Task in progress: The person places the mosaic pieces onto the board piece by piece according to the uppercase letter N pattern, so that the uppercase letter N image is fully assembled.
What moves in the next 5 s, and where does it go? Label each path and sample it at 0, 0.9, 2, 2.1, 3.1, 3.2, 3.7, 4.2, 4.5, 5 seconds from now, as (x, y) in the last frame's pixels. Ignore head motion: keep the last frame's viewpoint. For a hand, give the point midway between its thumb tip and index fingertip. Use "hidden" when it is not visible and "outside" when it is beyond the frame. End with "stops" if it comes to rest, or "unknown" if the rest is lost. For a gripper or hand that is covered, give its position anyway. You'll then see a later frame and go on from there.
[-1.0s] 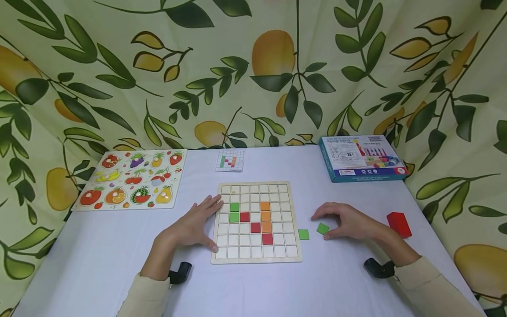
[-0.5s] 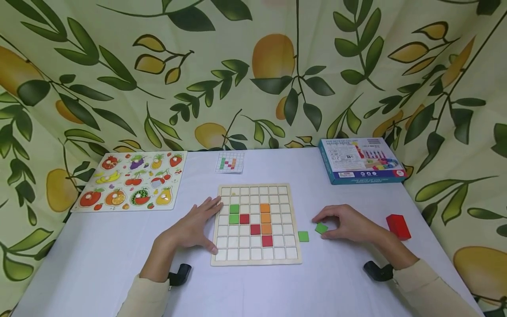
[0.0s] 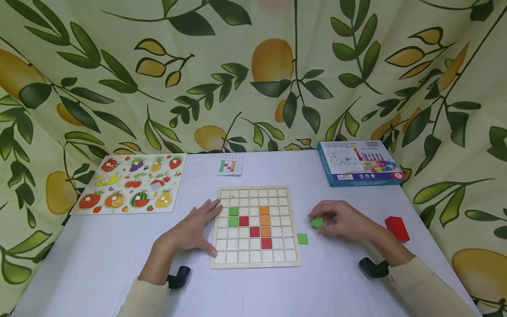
green square mosaic tile: (317, 223) (275, 221) (236, 230) stops
right hand: (316, 228) (276, 224) (235, 236) (234, 237) (233, 240) (233, 240) (233, 240) (248, 227) (273, 219) (297, 224)

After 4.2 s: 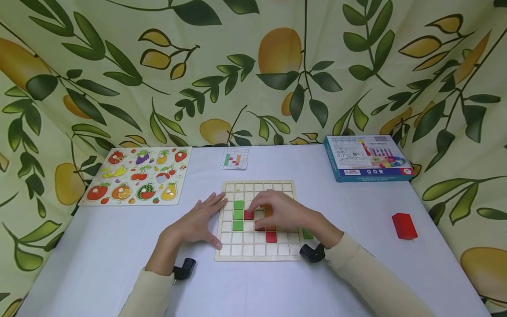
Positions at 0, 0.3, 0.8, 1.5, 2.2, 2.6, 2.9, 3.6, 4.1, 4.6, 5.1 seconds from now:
green square mosaic tile: (307, 234) (307, 234) (307, 234) (307, 234) (308, 234) (307, 234) (309, 231) (293, 224) (266, 225) (247, 234) (239, 236)
right hand: (253, 222) (278, 214) (302, 220) (309, 235) (306, 239) (308, 239) (310, 237) (295, 230) (270, 232) (250, 240) (242, 243)

